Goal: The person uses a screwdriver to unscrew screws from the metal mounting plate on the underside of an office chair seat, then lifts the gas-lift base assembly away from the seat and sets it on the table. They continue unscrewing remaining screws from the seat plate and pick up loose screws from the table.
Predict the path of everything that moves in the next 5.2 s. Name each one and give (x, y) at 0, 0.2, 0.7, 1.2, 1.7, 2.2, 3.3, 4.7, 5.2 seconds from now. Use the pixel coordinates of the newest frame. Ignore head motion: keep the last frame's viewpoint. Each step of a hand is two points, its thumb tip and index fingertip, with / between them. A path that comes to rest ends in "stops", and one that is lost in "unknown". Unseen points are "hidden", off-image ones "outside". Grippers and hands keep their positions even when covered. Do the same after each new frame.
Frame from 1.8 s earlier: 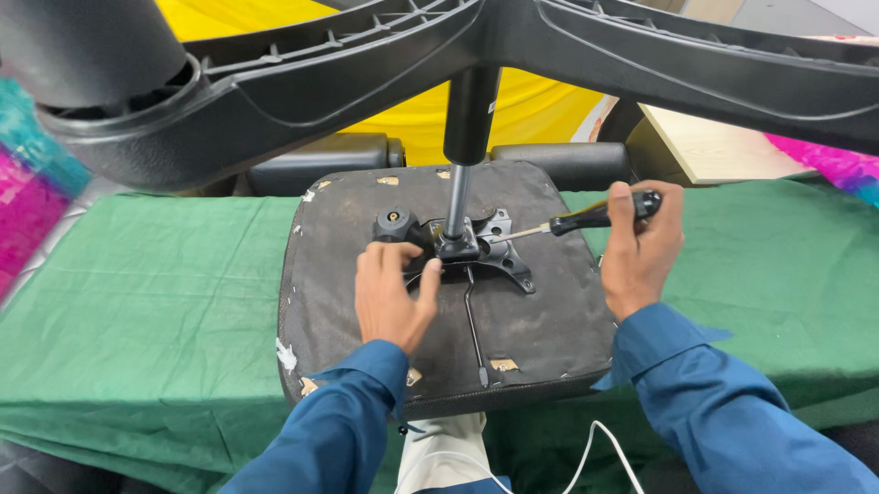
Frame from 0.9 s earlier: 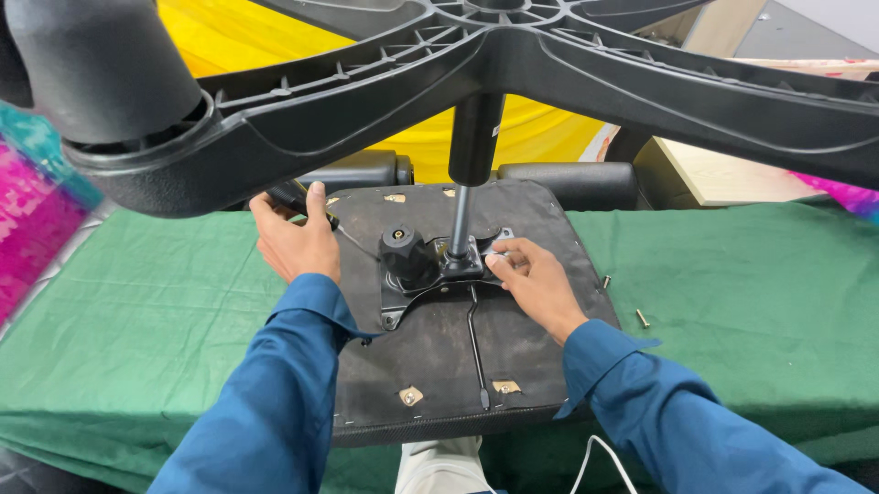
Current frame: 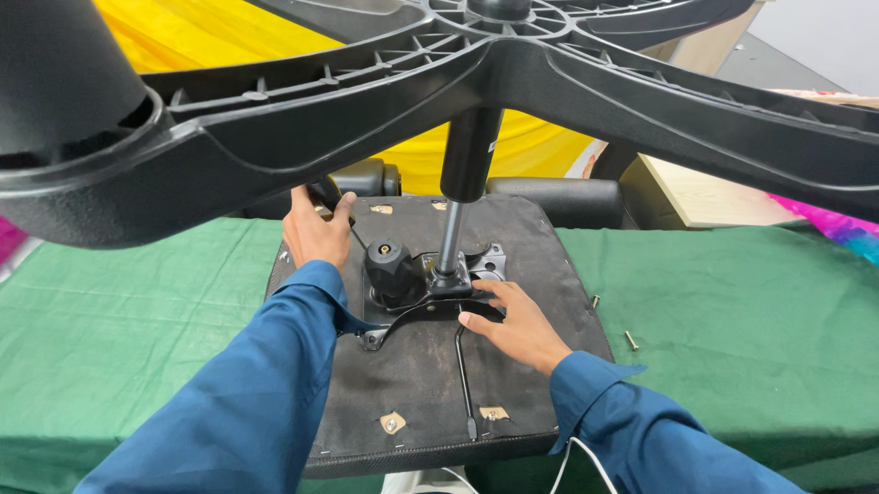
black-handled screwdriver: (338, 209) (339, 209) (349, 202) (357, 206) (347, 186) (346, 195) (347, 187) (352, 218) (348, 215)
left hand: (351, 196)/(315, 181) (353, 196)/(317, 179) (370, 203)/(331, 174) (377, 199)/(346, 201) (361, 166)/(362, 174) (371, 179)/(347, 185) (366, 171)/(368, 175) (358, 180)/(344, 171) (331, 171)/(349, 184)
right hand: (464, 320)/(476, 284) (464, 321)/(476, 286) (465, 322)/(477, 286) (467, 324)/(476, 292) (471, 325)/(481, 295) (474, 330)/(484, 302) (479, 338)/(484, 326) (483, 327)/(487, 319) (485, 325)/(490, 319)

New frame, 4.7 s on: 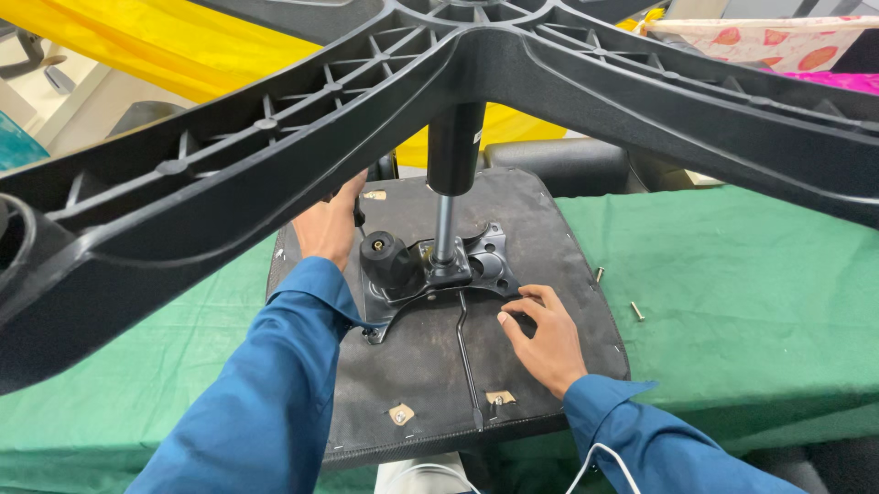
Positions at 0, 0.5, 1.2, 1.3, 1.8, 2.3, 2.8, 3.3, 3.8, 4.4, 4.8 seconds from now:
black-handled screwdriver: (357, 215) (353, 212) (345, 191) (338, 191) (363, 208) (342, 173) (355, 183) (366, 188) (362, 190) (357, 195) (338, 184)
left hand: (359, 176)/(344, 166) (330, 168)/(351, 179) (361, 166)/(365, 171) (353, 162)/(361, 188) (364, 166)/(347, 158) (353, 161)/(356, 160) (378, 172)/(353, 166) (356, 164)/(365, 156) (381, 176)/(382, 182) (372, 166)/(350, 174) (353, 162)/(359, 177)

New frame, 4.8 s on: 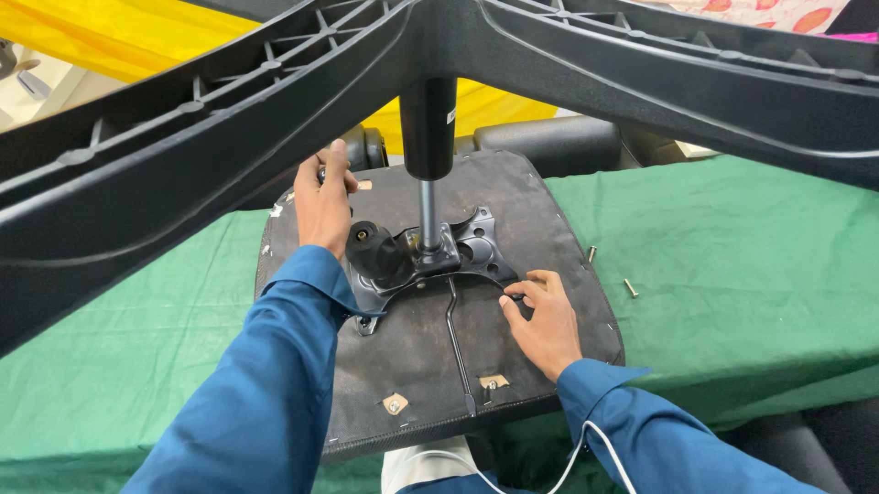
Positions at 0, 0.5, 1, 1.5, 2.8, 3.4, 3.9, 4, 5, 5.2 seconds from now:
black-handled screwdriver: (324, 176) (349, 202) (339, 200) (352, 210) (329, 194) (331, 200) (298, 221) (290, 232) (535, 259) (531, 254)
left hand: (338, 152)/(346, 167) (362, 165)/(341, 179) (322, 154)/(339, 165) (359, 178)/(336, 188) (338, 169)/(354, 177) (361, 193)/(324, 208) (235, 186)/(255, 190) (205, 216)/(235, 218) (347, 244)/(345, 252) (344, 234)/(349, 219)
right hand: (503, 303)/(508, 291) (504, 303)/(509, 290) (506, 304)/(511, 291) (508, 305)/(511, 292) (503, 310)/(516, 284) (504, 310)/(515, 284) (506, 309)/(516, 284) (508, 305)/(518, 282) (531, 257)/(526, 262) (527, 258)/(534, 255)

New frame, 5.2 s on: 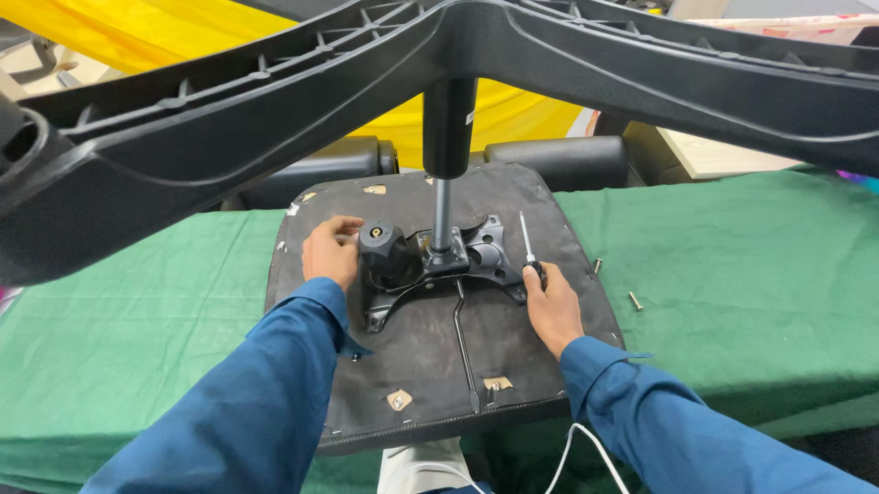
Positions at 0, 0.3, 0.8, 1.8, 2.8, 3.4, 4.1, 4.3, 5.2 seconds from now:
right hand: (528, 268)/(535, 267) (526, 264)/(537, 254) (528, 271)/(547, 251) (531, 268)/(544, 256) stops

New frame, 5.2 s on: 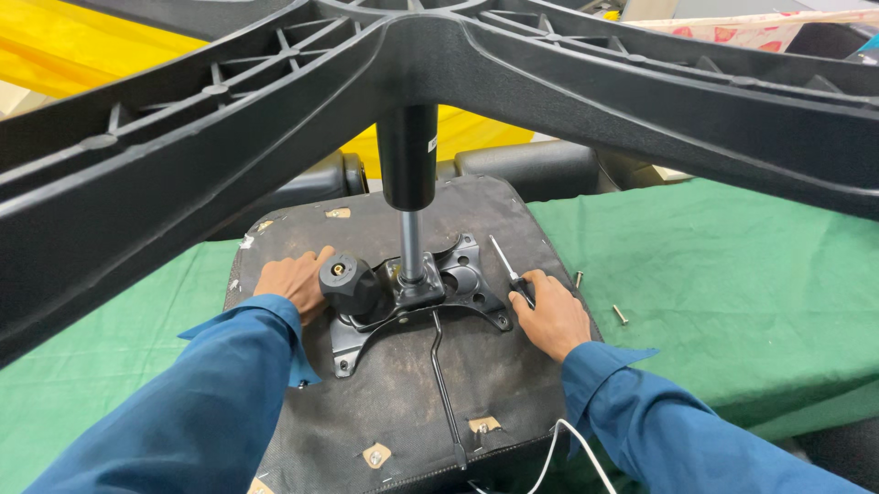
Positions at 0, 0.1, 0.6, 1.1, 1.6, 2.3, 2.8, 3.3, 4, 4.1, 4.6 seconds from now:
black-handled screwdriver: (519, 284) (518, 284) (517, 286) (518, 288) (518, 288) (593, 280) (674, 308) (671, 332) stops
metal screw: hidden hidden hidden hidden (294, 251) (402, 266) (482, 297) (524, 299) (593, 297) (604, 304) (604, 342)
left hand: (324, 286)/(320, 264) (315, 290)/(317, 269) (316, 291)/(319, 272) (323, 277)/(320, 267) (282, 253)/(283, 269) (381, 268)/(391, 291) (465, 290)/(469, 316) (514, 293)/(510, 302) (507, 320)/(490, 305) (495, 325)/(479, 308) (438, 265)/(392, 254)
right hand: (514, 296)/(527, 279) (514, 296)/(526, 279) (511, 297)/(525, 280) (513, 298)/(525, 282) (512, 299)/(525, 283) (590, 291)/(599, 279) (667, 316)/(680, 304) (613, 279)/(611, 274) (595, 307)/(599, 299) (605, 311)/(611, 305) (605, 310)/(614, 299)

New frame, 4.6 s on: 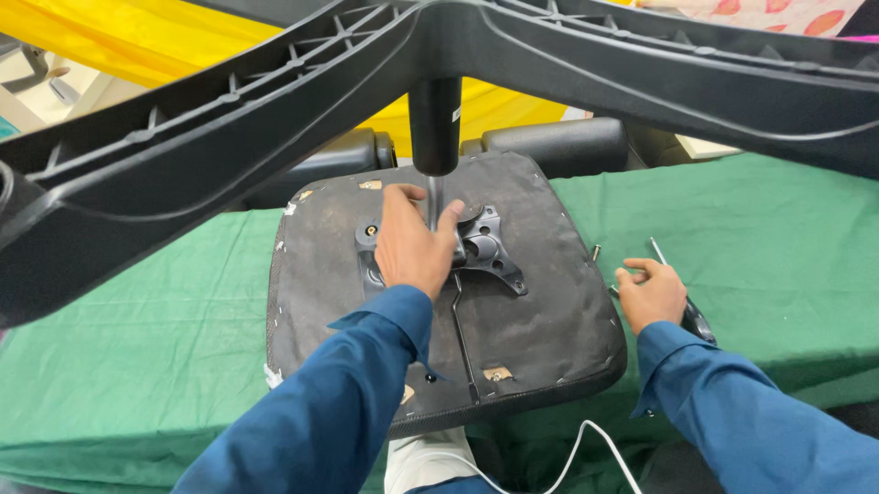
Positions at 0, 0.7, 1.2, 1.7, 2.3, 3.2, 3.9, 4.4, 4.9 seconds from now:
chair base with gas lift and mounting plate: (434, 141) (437, 131) (442, 117) (375, 105) (58, 147) (43, 251) (33, 247) outside outside
left hand: (460, 211)/(420, 200) (484, 159)/(462, 159) (485, 149)/(470, 131) (410, 139)/(395, 118) (135, 165)/(91, 152) (68, 213)/(40, 224) (80, 234)/(48, 251) (250, 265)/(195, 252) (302, 305)/(263, 309)
right hand: (620, 275)/(629, 265) (537, 273)/(545, 259) (530, 273)/(536, 265) (524, 272)/(533, 256) (407, 289)/(413, 254) (398, 323)/(406, 270) (401, 323)/(404, 269) (448, 284)/(458, 242) (550, 281)/(593, 249)

